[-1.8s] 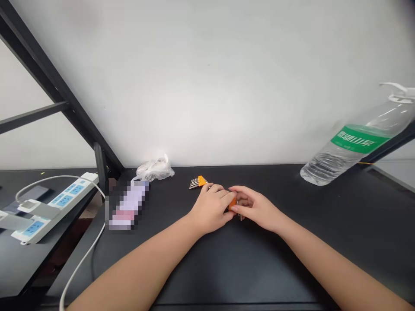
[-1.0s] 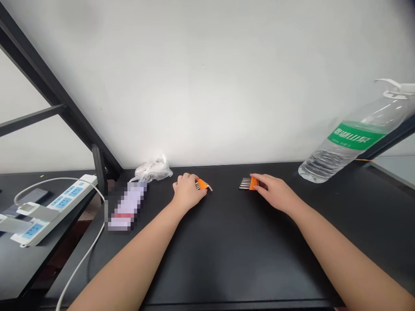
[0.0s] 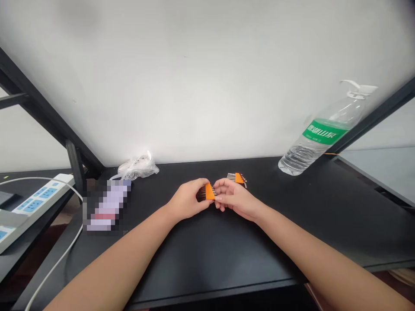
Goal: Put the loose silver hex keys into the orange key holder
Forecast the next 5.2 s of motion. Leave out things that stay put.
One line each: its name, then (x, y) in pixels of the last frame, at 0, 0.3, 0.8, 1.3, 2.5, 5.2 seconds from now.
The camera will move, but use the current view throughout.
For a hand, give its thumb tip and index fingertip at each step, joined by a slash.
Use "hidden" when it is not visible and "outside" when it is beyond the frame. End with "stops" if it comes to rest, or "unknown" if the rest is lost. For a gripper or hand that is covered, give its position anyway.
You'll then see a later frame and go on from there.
bunch of silver hex keys: (215, 194) (216, 191) (216, 198) (216, 194) (224, 199) (233, 204)
left hand: (211, 202)/(211, 189) (210, 202)/(209, 189) (211, 205)/(210, 195) (207, 204)/(205, 193) (206, 202)/(203, 192) (212, 203)/(210, 189)
right hand: (217, 200)/(216, 191) (218, 195)/(219, 189) (218, 198)/(217, 196) (221, 196)/(223, 195) (232, 192)/(231, 197) outside

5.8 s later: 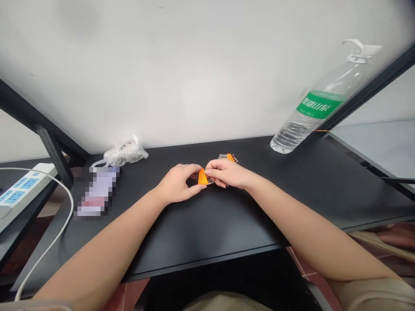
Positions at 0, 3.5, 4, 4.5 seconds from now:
orange hex key holder: (202, 178) hidden (192, 175) (192, 173)
large silver hex key: hidden (213, 171) (205, 176) (205, 174)
left hand: (205, 187)/(205, 173) (211, 190)/(217, 178) (196, 181)/(195, 172) (195, 181)/(193, 168)
right hand: (205, 172)/(209, 177) (222, 172)/(220, 174) (215, 173)/(212, 178) (216, 171)/(214, 177)

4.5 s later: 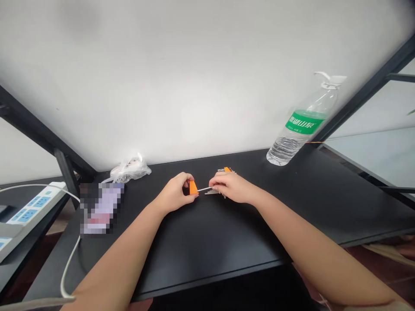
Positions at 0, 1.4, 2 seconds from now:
orange hex key holder: (193, 188) (203, 187) (199, 186)
left hand: (196, 196)/(194, 184) (206, 196)/(207, 182) (201, 193)/(202, 180)
right hand: (216, 186)/(214, 191) (207, 194)/(208, 190) (226, 196)/(227, 197)

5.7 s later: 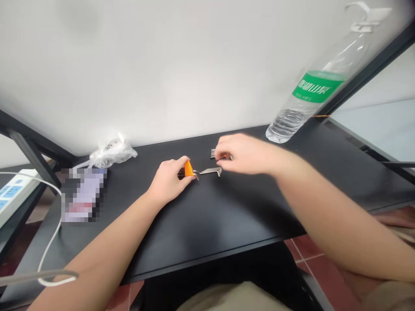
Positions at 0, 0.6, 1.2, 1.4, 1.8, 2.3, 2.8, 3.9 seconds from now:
large silver hex key: (196, 176) (196, 176) (198, 178) (201, 180) (197, 177) (198, 178) (199, 180) (204, 182)
medium silver hex key: hidden (201, 160) (198, 169) (199, 173) (195, 171) (196, 171) (198, 175) hidden
left hand: (194, 176)/(191, 168) (192, 176)/(191, 166) (194, 178)/(192, 167) (196, 179)/(194, 173) (194, 178)/(191, 168) (194, 178)/(192, 168) (196, 180)/(194, 169) (202, 184)/(198, 168)

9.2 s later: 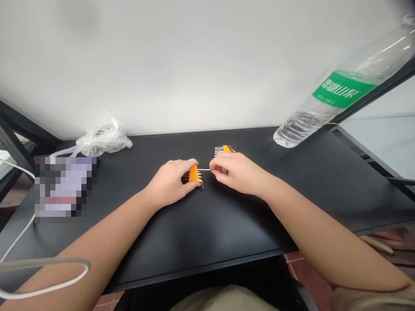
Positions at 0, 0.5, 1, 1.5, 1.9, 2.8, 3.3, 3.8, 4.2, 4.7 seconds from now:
large silver hex key: (202, 184) (203, 185) (206, 190) (202, 187) (202, 187) (202, 186) (202, 187) (206, 191) (208, 191) (205, 187)
small silver hex key: hidden hidden hidden hidden (214, 169) (205, 169) (205, 170) (205, 174) hidden hidden
left hand: (200, 184)/(200, 169) (199, 184)/(200, 170) (204, 189)/(206, 173) (197, 186)/(205, 167) (198, 185)/(203, 167) (199, 184)/(201, 166) (198, 184)/(201, 168) (201, 188)/(206, 174) (203, 189)/(207, 168) (201, 185)/(205, 172)
right hand: (217, 172)/(219, 177) (217, 168)/(214, 174) (207, 178)/(209, 174) (222, 169)/(226, 170) (226, 173)/(227, 177) (219, 171)/(220, 177) (217, 173)/(218, 179) (208, 176)/(208, 180) (205, 169)/(211, 173) (224, 179)/(226, 179)

